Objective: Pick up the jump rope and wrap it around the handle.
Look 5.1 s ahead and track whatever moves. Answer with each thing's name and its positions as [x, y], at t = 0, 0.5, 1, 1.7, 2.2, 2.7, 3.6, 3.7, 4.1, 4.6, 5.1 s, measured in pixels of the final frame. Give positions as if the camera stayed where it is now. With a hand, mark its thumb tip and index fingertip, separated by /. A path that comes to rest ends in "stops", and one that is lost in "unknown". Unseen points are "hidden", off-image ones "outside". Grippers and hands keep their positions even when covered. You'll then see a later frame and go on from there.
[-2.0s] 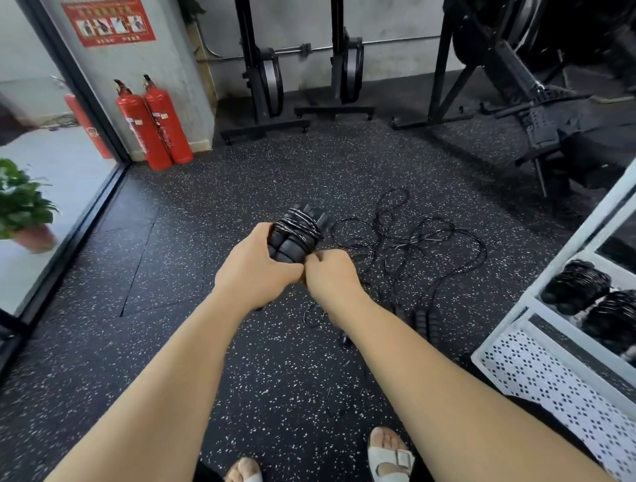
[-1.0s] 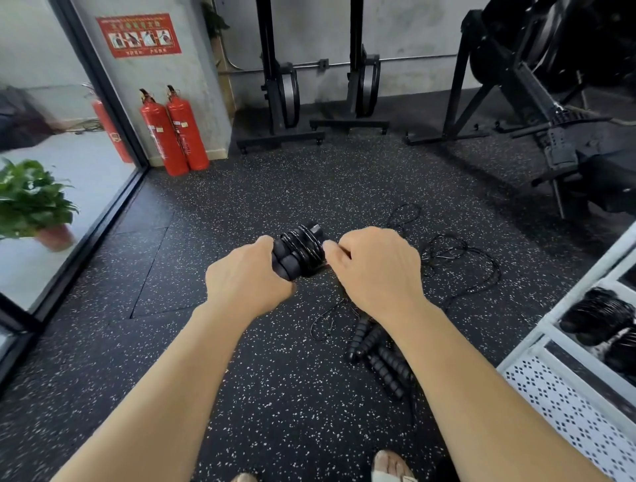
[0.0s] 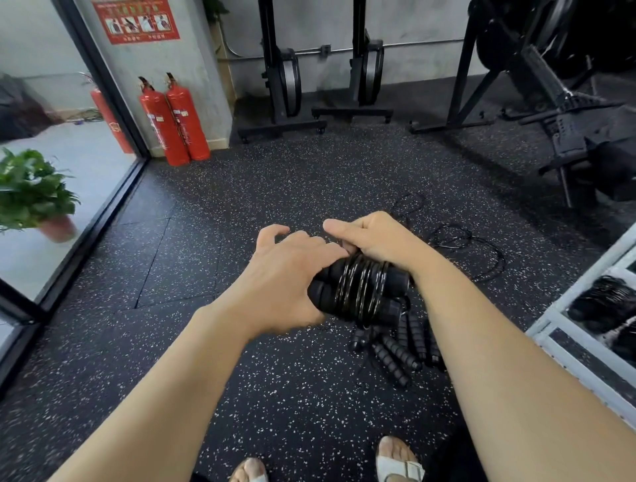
black jump rope with foam handles: [353, 289] [319, 226] [245, 218] [255, 226] [338, 282] [343, 279] [259, 222] [256, 226] [280, 239] [335, 294] [341, 287]
left hand: [337, 295]/[330, 283] [317, 268]/[304, 251] [259, 256]/[254, 248] [263, 256]/[245, 259] [313, 277]/[321, 259] [316, 293]/[321, 275] [262, 264]/[260, 259] [258, 261]/[250, 258] [275, 257]/[260, 249] [302, 291]/[309, 275] [315, 299]/[324, 281]
right hand: [321, 223]/[354, 251] [333, 246]/[327, 254] [315, 231]/[327, 262] [283, 231]/[310, 255] [300, 220]/[351, 245] [316, 225]/[358, 244] [293, 244]/[320, 269] [287, 242]/[314, 264] [266, 227]/[307, 249] [296, 225]/[344, 254] [309, 232]/[358, 249]

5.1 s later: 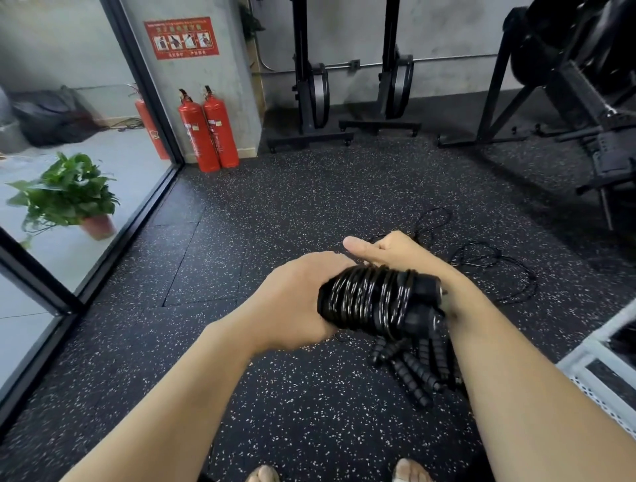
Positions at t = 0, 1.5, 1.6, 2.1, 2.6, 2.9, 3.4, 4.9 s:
black jump rope with foam handles: [370, 300] [303, 239] [306, 236] [280, 231] [305, 236] [332, 230] [336, 228] [314, 237]
left hand: [344, 310]/[354, 294] [320, 291]/[327, 284] [325, 288]/[325, 283] [297, 274]/[291, 266] [304, 277]/[283, 267] [315, 268]/[300, 241] [352, 280]/[341, 258] [317, 265]/[307, 251]
right hand: [340, 244]/[388, 264] [299, 253]/[298, 267] [303, 251]/[302, 267] [318, 287]/[317, 299] [316, 267]/[336, 291] [308, 231]/[318, 290] [328, 232]/[330, 271] [327, 263]/[336, 273]

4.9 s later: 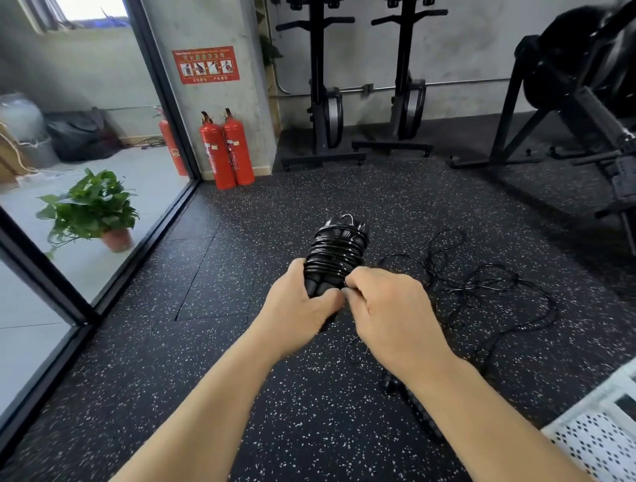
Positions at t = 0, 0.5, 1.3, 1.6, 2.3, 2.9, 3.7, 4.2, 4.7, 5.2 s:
black jump rope with foam handles: [333, 260] [327, 255] [330, 258] [326, 257] [325, 262] [326, 263] [328, 279] [341, 274] [327, 269] [327, 256]
left hand: [335, 288]/[325, 274] [336, 279]/[326, 281] [329, 281]/[321, 284] [330, 280]/[319, 283] [324, 281]/[327, 275] [328, 298]/[325, 287] [325, 311]/[329, 299] [338, 305]/[336, 295] [331, 300]/[329, 288] [346, 288]/[325, 249]
right hand: [345, 288]/[354, 297] [334, 290]/[327, 281] [331, 291]/[340, 274] [325, 285]/[336, 272] [326, 288]/[329, 280] [333, 287]/[327, 278] [341, 292]/[330, 292] [357, 277]/[357, 280] [348, 272]/[348, 272] [377, 253]/[372, 251]

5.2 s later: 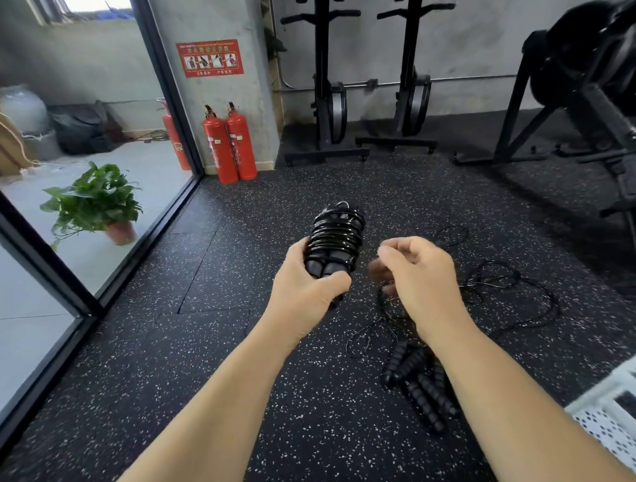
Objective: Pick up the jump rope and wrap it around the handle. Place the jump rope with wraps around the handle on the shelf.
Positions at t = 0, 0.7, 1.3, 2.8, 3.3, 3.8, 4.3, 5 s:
black jump rope with foam handles: [333, 248] [430, 268] [584, 344] outside outside outside outside hidden
left hand: [351, 280]/[330, 242] [442, 296]/[420, 250] [558, 364]/[542, 309] outside outside outside [568, 347]/[562, 294] [409, 314]/[410, 294]
right hand: [382, 247]/[378, 245] [438, 273]/[438, 275] [606, 340]/[618, 359] outside outside outside [616, 353]/[615, 349] [468, 329]/[465, 319]

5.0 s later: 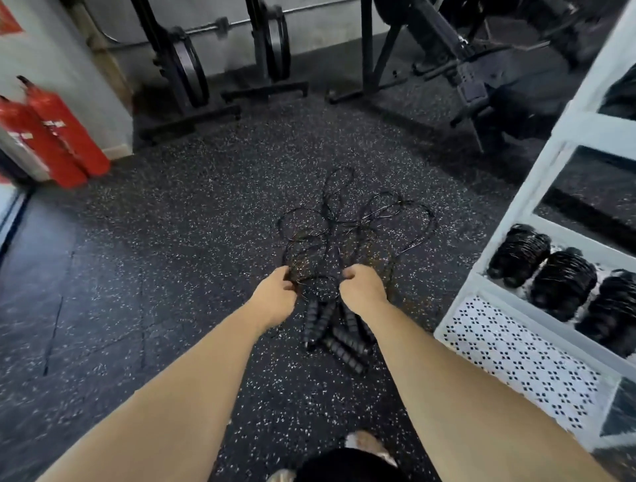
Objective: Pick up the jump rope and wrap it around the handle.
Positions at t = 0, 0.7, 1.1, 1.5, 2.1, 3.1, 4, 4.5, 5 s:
black jump rope with foam handles: [317, 322] [318, 316] [304, 320] [285, 343] [261, 338] [119, 327] [92, 264] [19, 307] outside
left hand: [287, 290]/[287, 266] [323, 319]/[301, 322] [307, 337]/[290, 329] [290, 360]/[267, 338] [268, 343]/[247, 334] [140, 339]/[121, 314] [104, 252]/[103, 252] [25, 290]/[34, 300] [19, 298]/[23, 310]
right hand: [347, 283]/[344, 272] [343, 305]/[341, 299] [344, 310]/[341, 304] [331, 312]/[328, 306] [321, 310]/[317, 305] [229, 291]/[241, 267] [177, 294]/[170, 311] [227, 237]/[235, 239] [86, 117]/[66, 117]

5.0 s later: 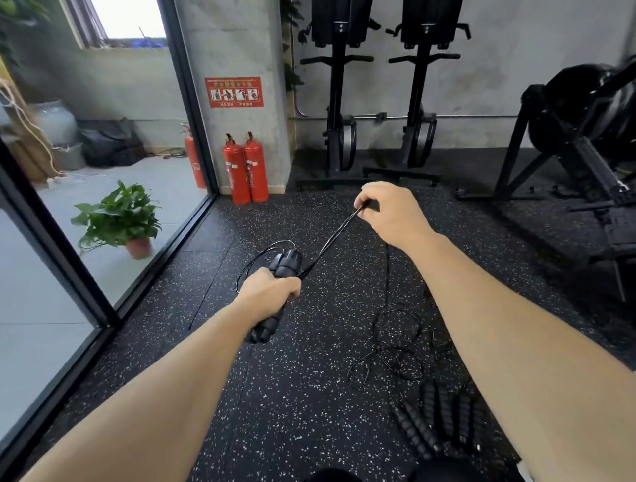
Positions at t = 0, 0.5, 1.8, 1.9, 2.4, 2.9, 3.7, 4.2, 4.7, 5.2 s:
black jump rope with foam handles: [275, 295] [277, 305] [306, 331] [310, 335] [337, 353] [323, 345] [307, 306] [343, 317] [366, 305] [316, 286]
left hand: [300, 289]/[289, 294] [299, 305]/[289, 303] [322, 352]/[318, 318] [325, 357]/[319, 325] [353, 381]/[344, 350] [347, 373]/[335, 336] [302, 312]/[294, 296] [348, 321]/[350, 291] [360, 337]/[351, 307] [317, 312]/[300, 295]
right hand: [362, 212]/[357, 211] [394, 264]/[380, 267] [376, 311]/[361, 310] [376, 312]/[364, 316] [347, 335]/[328, 342] [344, 337]/[346, 361] [357, 264]/[393, 296] [346, 245]/[387, 271] [366, 304]/[366, 311] [352, 310]/[354, 356]

